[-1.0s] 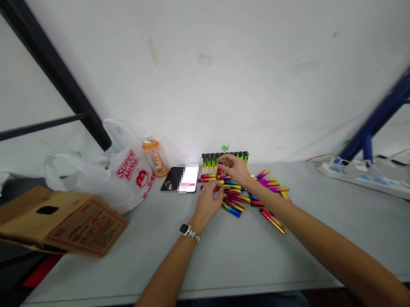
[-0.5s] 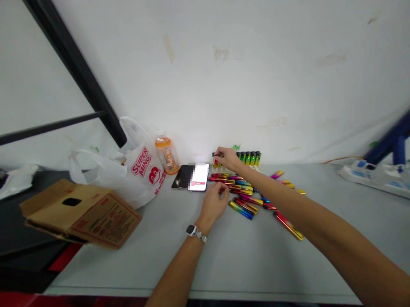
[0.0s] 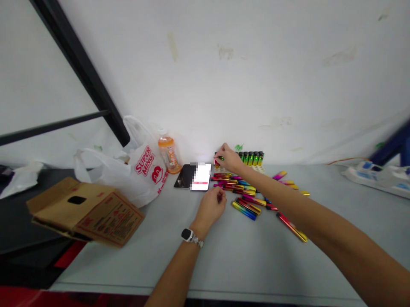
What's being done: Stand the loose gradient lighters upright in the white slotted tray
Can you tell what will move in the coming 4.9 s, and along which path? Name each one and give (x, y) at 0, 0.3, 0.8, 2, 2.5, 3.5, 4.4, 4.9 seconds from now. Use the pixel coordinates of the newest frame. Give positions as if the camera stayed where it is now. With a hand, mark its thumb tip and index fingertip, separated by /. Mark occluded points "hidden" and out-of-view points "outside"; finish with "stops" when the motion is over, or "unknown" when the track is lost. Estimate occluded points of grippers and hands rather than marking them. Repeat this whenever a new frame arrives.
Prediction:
red-gold gradient lighter: (217, 179) (217, 179) (215, 177) (237, 186) (236, 185) (238, 190) (234, 180) (222, 160)
left hand: (222, 197)/(225, 198) (218, 199)/(221, 199) (215, 199)/(217, 199) (244, 184)/(242, 193) (243, 182)/(239, 192) (249, 184)/(244, 193) (225, 174)/(230, 185) (217, 180)/(216, 188)
right hand: (216, 158)/(215, 158) (217, 166)/(214, 161) (216, 181)/(216, 177) (252, 186)/(250, 185) (249, 188)/(247, 191) (247, 192)/(244, 183) (242, 176)/(240, 173) (223, 158)/(221, 157)

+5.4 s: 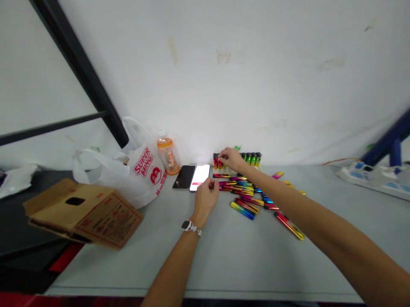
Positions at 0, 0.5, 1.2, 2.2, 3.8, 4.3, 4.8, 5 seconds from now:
red-gold gradient lighter: (221, 176) (221, 176) (221, 174) (241, 181) (242, 188) (242, 190) (236, 191) (236, 174)
left hand: (218, 180)/(216, 189) (217, 182)/(217, 189) (218, 182)/(217, 189) (250, 181)/(247, 184) (249, 183)/(246, 194) (237, 176)/(242, 193) unknown
right hand: (220, 159)/(218, 159) (222, 172)/(220, 169) (225, 176)/(224, 173) (254, 178)/(253, 183) (250, 182)/(250, 188) (242, 197)/(237, 183) (241, 189)/(238, 184) (238, 170)/(241, 166)

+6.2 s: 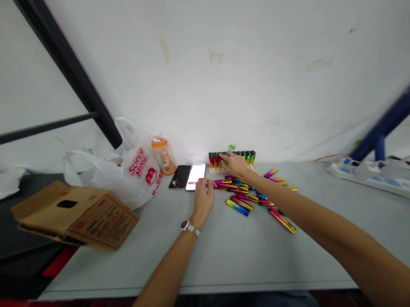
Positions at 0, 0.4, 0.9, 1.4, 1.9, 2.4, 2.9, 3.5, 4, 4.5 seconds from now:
red-gold gradient lighter: hidden hidden (232, 181) (242, 175) (242, 186) (241, 189) (237, 189) (239, 190) (241, 189) (236, 189)
left hand: (210, 181)/(215, 185) (207, 180)/(212, 184) (215, 179)/(216, 182) (239, 170)/(240, 174) (238, 173)/(243, 186) (236, 177)/(238, 191) (231, 172)/(238, 190) (235, 176)/(237, 191) (236, 177)/(238, 192) (226, 172)/(240, 189)
right hand: (221, 161)/(219, 154) (223, 182)/(224, 179) (228, 184)/(230, 182) (239, 179)/(239, 178) (249, 176)/(249, 185) (247, 178)/(248, 190) (245, 179)/(248, 192) (244, 180)/(247, 192) (245, 181)/(244, 188) (237, 185)/(236, 183)

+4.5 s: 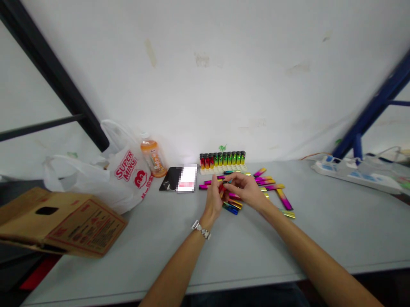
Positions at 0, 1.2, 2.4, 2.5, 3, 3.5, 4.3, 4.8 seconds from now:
red-gold gradient lighter: (222, 189) (215, 161) stops
red-gold gradient lighter: hidden (230, 202) (227, 192) (227, 187) (227, 176) (232, 186) (230, 187) (229, 187)
left hand: (214, 173)/(228, 190) (206, 178)/(214, 185) (217, 180)/(219, 183) (221, 179)/(222, 180) (227, 168)/(228, 174) (231, 173)/(233, 191) (226, 174)/(231, 192) (228, 173)/(229, 188)
right hand: (224, 185)/(224, 183) (219, 159)/(215, 157) (229, 198)/(233, 198) (228, 193)/(231, 193) (235, 182)/(238, 193) (238, 182)/(238, 196) (237, 182)/(237, 198) (235, 186)/(235, 191)

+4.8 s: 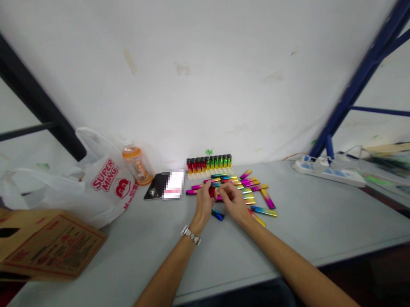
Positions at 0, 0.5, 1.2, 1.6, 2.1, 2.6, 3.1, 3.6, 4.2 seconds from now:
red-gold gradient lighter: (212, 192) (212, 192) (207, 164) stops
red-gold gradient lighter: hidden hidden (213, 194) (213, 194) (210, 191) (219, 177) (225, 188) (231, 186) (227, 189)
left hand: (211, 178)/(213, 193) (205, 179)/(215, 191) (192, 184)/(198, 191) (187, 186)/(196, 191) (190, 185)/(198, 192) (190, 184)/(195, 189) (193, 185)/(198, 193) (195, 185)/(201, 192) (196, 185)/(204, 193)
right hand: (219, 190)/(219, 195) (212, 187)/(214, 185) (206, 163)/(206, 162) (207, 163)/(207, 162) (209, 196)/(209, 190) (210, 175)/(213, 178) (223, 175)/(222, 180) (230, 172)/(227, 188) (227, 179)/(225, 191)

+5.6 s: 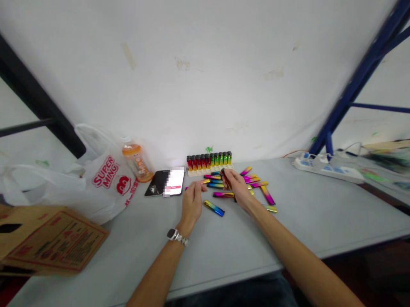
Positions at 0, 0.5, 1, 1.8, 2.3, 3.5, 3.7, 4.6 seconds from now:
red-gold gradient lighter: (225, 179) (212, 161) stops
red-gold gradient lighter: hidden (212, 177) (212, 177) (212, 177) (228, 178) (236, 182) stops
left hand: (199, 183)/(206, 191) (198, 183)/(204, 192) (198, 183)/(204, 192) (199, 184)/(206, 193) (210, 175)/(214, 185) (212, 181)/(216, 192) (213, 181)/(216, 192) (220, 181)/(216, 195)
right hand: (225, 170)/(223, 178) (214, 165)/(214, 161) (214, 163)/(213, 159) (230, 174)/(222, 169) (232, 181)/(229, 179) (237, 168)/(228, 182) (235, 170)/(232, 187) (237, 174)/(233, 185)

